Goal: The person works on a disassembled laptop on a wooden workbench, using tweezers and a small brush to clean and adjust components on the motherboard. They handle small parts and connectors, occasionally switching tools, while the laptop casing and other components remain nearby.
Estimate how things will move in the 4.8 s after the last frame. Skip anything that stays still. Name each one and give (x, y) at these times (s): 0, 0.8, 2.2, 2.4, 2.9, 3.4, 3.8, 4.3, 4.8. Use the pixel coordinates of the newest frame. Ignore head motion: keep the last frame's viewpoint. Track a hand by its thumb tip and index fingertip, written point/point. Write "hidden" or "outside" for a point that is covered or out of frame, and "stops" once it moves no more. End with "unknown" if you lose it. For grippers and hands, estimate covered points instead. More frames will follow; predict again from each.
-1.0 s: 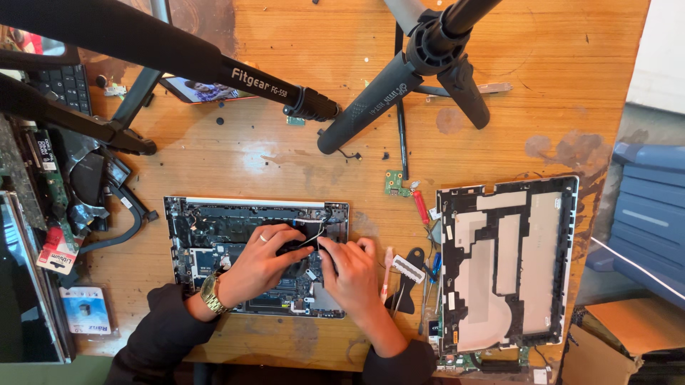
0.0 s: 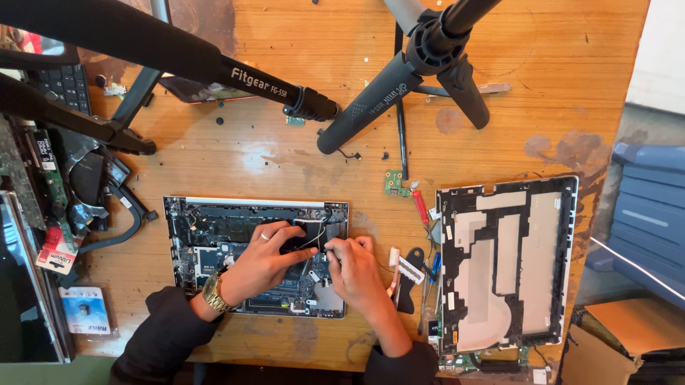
small black connector part: (331, 256) (343, 271) (340, 253) (342, 254) (346, 266) (340, 261) (359, 263) (333, 264) (318, 277)
left hand: (287, 260)/(316, 252) (296, 314)/(310, 251) (294, 299)/(303, 247) (298, 298)/(307, 246) (302, 296)/(313, 248) (302, 295)/(315, 246) (302, 294)/(313, 244) (303, 308)/(312, 247) (314, 292)/(314, 279)
right hand: (329, 253)/(331, 246) (326, 261)/(327, 257) (329, 258)/(336, 248) (323, 260)/(337, 243) (326, 255)/(341, 258) (331, 245)/(338, 248) (343, 244)/(344, 254) (332, 260)/(338, 261) (309, 279)/(313, 274)

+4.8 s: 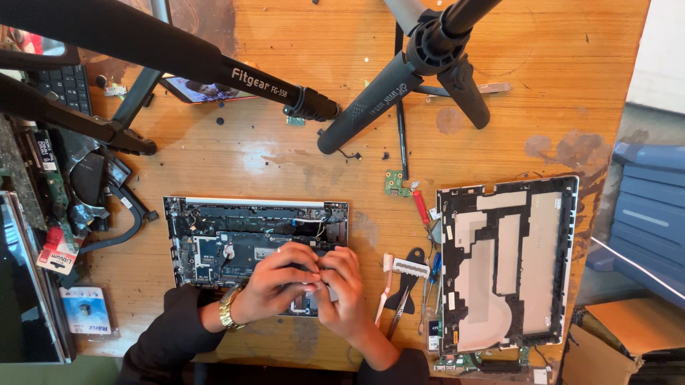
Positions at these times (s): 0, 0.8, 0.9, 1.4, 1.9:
metal tweezers: (398, 311) (407, 314) (397, 326) (380, 322) (340, 306)
left hand: (315, 292)/(315, 279) (287, 252)/(289, 245) (285, 250)/(289, 242) (290, 261)/(294, 262) (293, 271)/(298, 270)
right hand: (310, 279)/(314, 274) (403, 319)/(417, 302) (406, 332)/(407, 313) (353, 325)/(345, 319) (311, 296)/(313, 289)

